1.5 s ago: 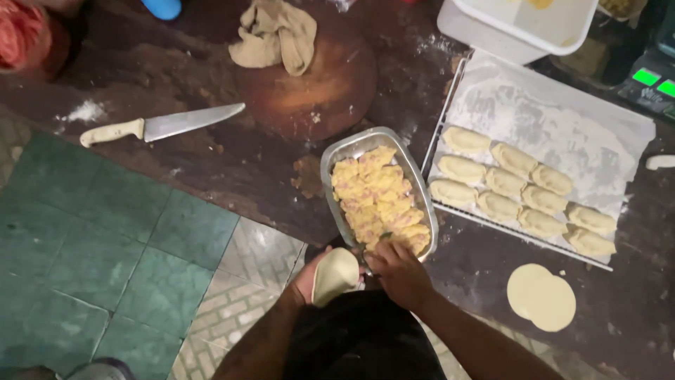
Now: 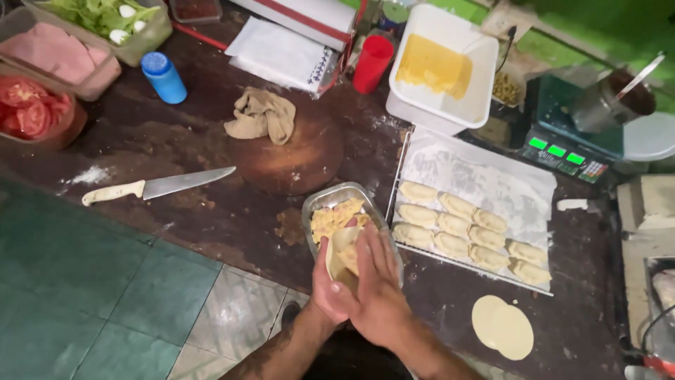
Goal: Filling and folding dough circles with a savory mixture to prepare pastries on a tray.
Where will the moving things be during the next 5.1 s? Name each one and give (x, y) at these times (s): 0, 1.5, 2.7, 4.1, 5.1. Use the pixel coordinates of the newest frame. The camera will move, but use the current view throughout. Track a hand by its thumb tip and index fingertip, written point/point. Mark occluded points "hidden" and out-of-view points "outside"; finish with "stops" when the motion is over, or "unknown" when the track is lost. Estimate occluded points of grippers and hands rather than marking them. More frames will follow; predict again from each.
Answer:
pale dough circle: (344, 256) (435, 292) (348, 229) (527, 265) (580, 314)
left hand: (328, 241)/(357, 227) (407, 250)/(443, 267) (315, 206)/(348, 220) (523, 275)/(514, 250) (599, 332)/(558, 296)
right hand: (334, 285)/(359, 236) (433, 285)/(439, 278) (339, 262)/(359, 240) (558, 290)/(537, 276) (597, 295)/(613, 314)

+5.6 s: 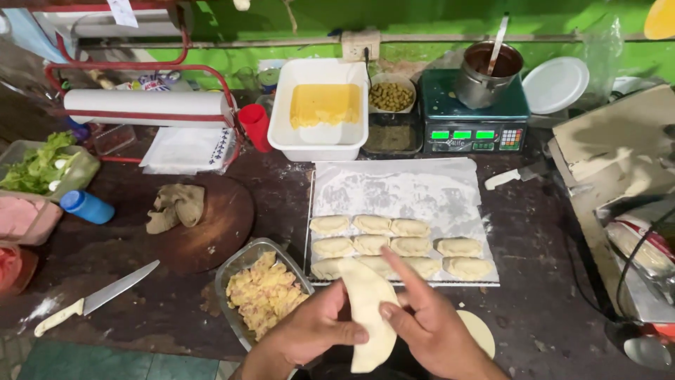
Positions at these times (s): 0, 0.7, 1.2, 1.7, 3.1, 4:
pale dough circle: (370, 313) (361, 287) (351, 292) (357, 353) (366, 332) (290, 345)
left hand: (366, 331)/(380, 284) (375, 313)/(369, 282) (368, 316)/(360, 282) (349, 352)/(362, 340) (364, 337)/(376, 304) (274, 337)/(296, 330)
right hand: (380, 309)/(385, 249) (387, 325)/(396, 263) (385, 335)/(385, 333) (388, 330)/(391, 339) (379, 331)/(387, 329) (301, 337)/(311, 336)

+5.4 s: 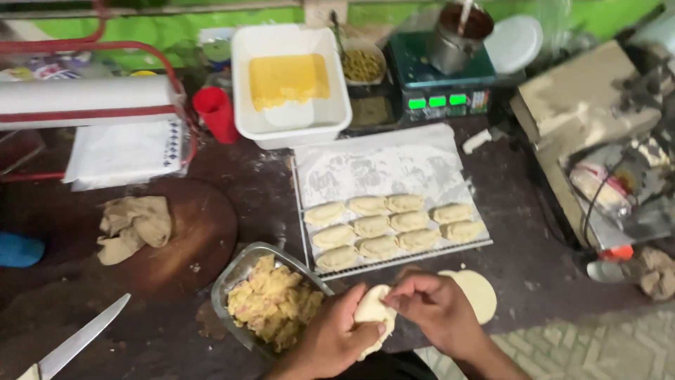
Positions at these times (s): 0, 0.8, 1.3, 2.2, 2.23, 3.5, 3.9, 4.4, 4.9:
pale dough circle: (374, 315) (444, 197) stops
pale dough circle: (449, 281) (449, 281) (447, 296) outside outside (225, 364) (215, 342) (196, 342) (177, 363)
left hand: (383, 325)/(379, 313) (443, 207)/(443, 193) (436, 224)/(432, 198) (270, 371)/(290, 360) (266, 369)/(286, 358) (190, 353)/(227, 317) (194, 325)/(236, 288) (235, 346)/(210, 314) (204, 367)/(216, 331)
right hand: (390, 300)/(391, 307) (486, 310)/(486, 308) (459, 294)/(461, 285) (287, 299)/(288, 282) (278, 295)/(277, 278) (230, 330)/(227, 316) outside/(197, 330) (248, 363)/(273, 346) outside

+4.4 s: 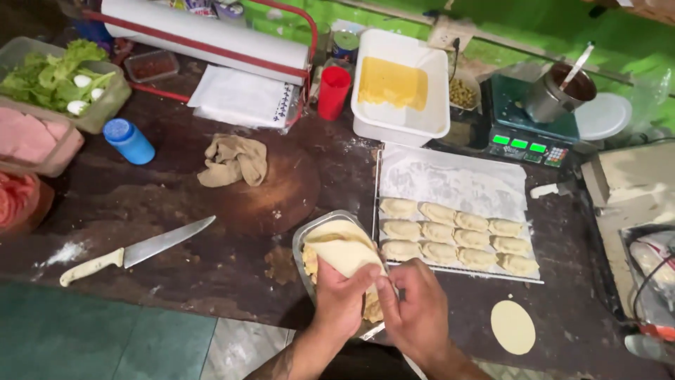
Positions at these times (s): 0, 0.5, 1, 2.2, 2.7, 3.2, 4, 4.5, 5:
pale dough circle: (346, 253) (358, 257) (361, 272) (384, 362) (413, 342) (564, 354) (636, 344) (623, 325) (609, 371)
left hand: (380, 266)/(352, 238) (374, 267)/(372, 248) (369, 280)/(378, 256) (399, 367)/(383, 337) (422, 349)/(418, 322) (542, 358)/(523, 314) (619, 361)/(581, 326) (594, 345)/(559, 309) (558, 334)/(580, 346)
right hand: (378, 286)/(389, 285) (384, 294)/(397, 297) (374, 292)/(388, 291) (381, 344)/(408, 346) (419, 323)/(425, 297) (553, 343)/(537, 288) (630, 376)/(624, 313) (633, 375)/(631, 367) (598, 356)/(597, 361)

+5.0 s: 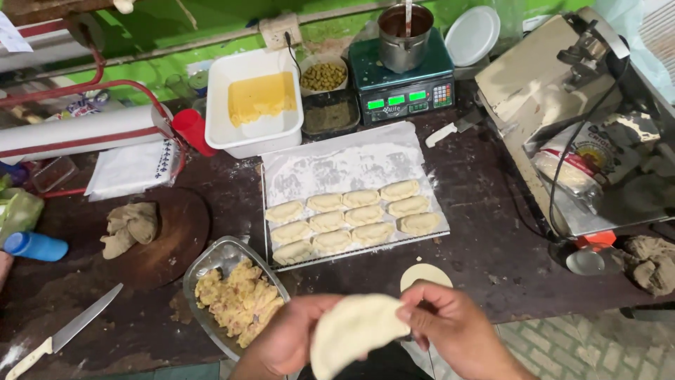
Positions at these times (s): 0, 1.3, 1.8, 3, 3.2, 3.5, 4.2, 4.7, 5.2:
pale dough circle: (355, 329) (380, 326) (356, 327) (237, 311) (233, 305) (258, 277) (297, 196) (297, 195) (282, 186)
pale dough circle: (426, 282) (426, 282) (426, 282) (426, 282) (426, 282) (426, 282) (437, 299) (438, 296) (261, 325)
left hand: (301, 308)/(372, 305) (381, 331)/(383, 280) (355, 310)/(368, 319) (233, 293)/(252, 298) (244, 283)/(250, 305) (264, 271)/(268, 235) (300, 205)/(301, 192) (300, 204)/(303, 186) (240, 300)/(272, 287)
right hand: (398, 309)/(401, 314) (393, 318)/(396, 313) (361, 319)/(366, 312) (248, 304)/(263, 293) (243, 292)/(251, 291) (269, 270)/(275, 263) (446, 295)/(463, 281) (453, 290)/(459, 292) (280, 323)/(281, 315)

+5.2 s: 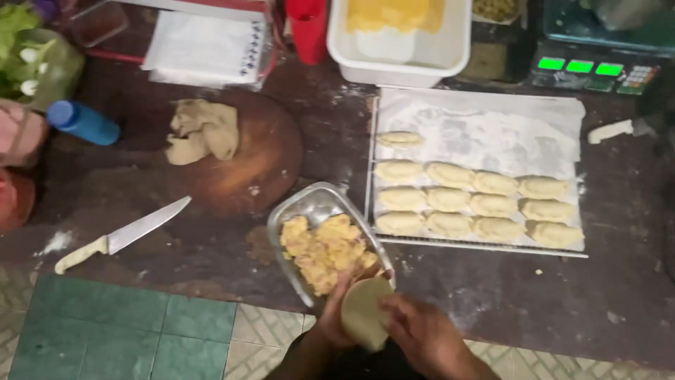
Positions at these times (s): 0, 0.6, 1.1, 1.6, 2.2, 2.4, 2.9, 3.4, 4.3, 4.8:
pale dough circle: (368, 311) (318, 320) (314, 314) (263, 312) (291, 260) (275, 254) (227, 264) (196, 299) (204, 376) outside
clump of yellow savory filling: hidden hidden (292, 243) (354, 243) (269, 266) (288, 255) (252, 262) (203, 271) hidden hidden
left hand: (344, 274)/(379, 266) (295, 282)/(328, 274) (291, 276)/(325, 268) (230, 291)/(277, 270) (274, 238)/(320, 217) (250, 236)/(307, 225) (253, 264)/(248, 243) (226, 304)/(248, 263) (196, 364)/(251, 271) outside/(251, 336)
right hand: (391, 315)/(386, 303) (290, 241)/(303, 220) (298, 250)/(282, 233) (354, 230)/(356, 224) (260, 316)/(282, 251) (283, 312)/(297, 272) (266, 301)/(292, 308) (208, 347)/(252, 313) outside/(234, 365) (190, 366)/(238, 373)

